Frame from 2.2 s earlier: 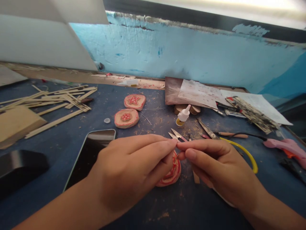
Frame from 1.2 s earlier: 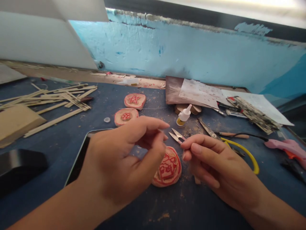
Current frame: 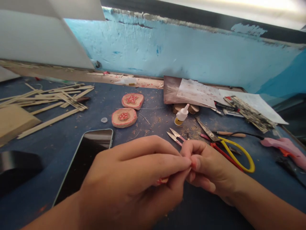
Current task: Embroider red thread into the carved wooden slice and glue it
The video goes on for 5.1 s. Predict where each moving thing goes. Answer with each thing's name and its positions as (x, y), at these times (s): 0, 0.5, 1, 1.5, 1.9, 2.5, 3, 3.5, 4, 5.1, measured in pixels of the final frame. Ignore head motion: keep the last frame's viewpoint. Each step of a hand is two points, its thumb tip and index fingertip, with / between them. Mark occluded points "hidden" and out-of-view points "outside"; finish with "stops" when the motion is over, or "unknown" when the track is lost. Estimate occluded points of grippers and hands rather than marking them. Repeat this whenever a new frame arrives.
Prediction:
left hand: (181, 165)/(194, 169) (193, 173)/(195, 171) (187, 169)/(185, 171) (187, 170)/(187, 172) (199, 182)/(189, 186) (195, 178)/(195, 175) (178, 165)/(190, 175) (176, 172)/(198, 169) (173, 165)/(168, 189) (144, 122)/(147, 124)
right hand: (190, 161)/(186, 167) (186, 158)/(187, 164) (181, 168)/(190, 161) (180, 169)/(189, 163) (188, 169)/(192, 167) (196, 163)/(194, 165) (184, 161)/(191, 164) (188, 158)/(191, 166) (173, 160)/(184, 161) (170, 194)/(164, 143)

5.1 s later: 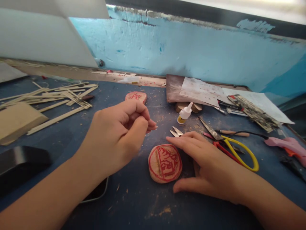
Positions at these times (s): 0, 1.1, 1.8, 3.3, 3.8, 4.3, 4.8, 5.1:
left hand: (149, 119)/(152, 122) (155, 131)/(154, 135) (179, 147)/(175, 150) (205, 177)/(190, 173) (202, 158)/(182, 154) (202, 167)/(190, 166) (197, 150)/(180, 153) (201, 161)/(183, 153)
right hand: (174, 190)/(167, 141) (173, 184)/(165, 145) (186, 152)/(178, 142) (189, 191)/(201, 185) (185, 184)/(191, 165) (187, 187)/(200, 179) (192, 155)/(191, 157) (186, 174)/(193, 160)

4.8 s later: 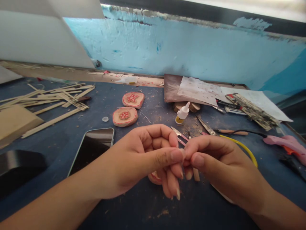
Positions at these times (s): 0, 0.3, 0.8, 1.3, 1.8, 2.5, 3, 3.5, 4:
wooden slice with red lettering: (155, 178) (155, 178) (155, 178) (155, 178) (155, 178) (155, 178) (155, 178) (155, 178) (169, 148)
left hand: (192, 152)/(176, 155) (197, 163)/(179, 154) (199, 168)/(184, 171) (197, 162)/(178, 154) (196, 166)/(179, 158) (161, 136)/(159, 140) (165, 141)/(163, 144) (163, 209)/(162, 156) (161, 156)/(172, 128)
right hand: (188, 157)/(187, 159) (181, 177)/(188, 162) (191, 174)/(198, 174) (181, 172)/(184, 160) (177, 171)/(182, 162) (189, 145)/(181, 144) (186, 156)/(176, 159) (186, 153)/(176, 152) (185, 145)/(179, 126)

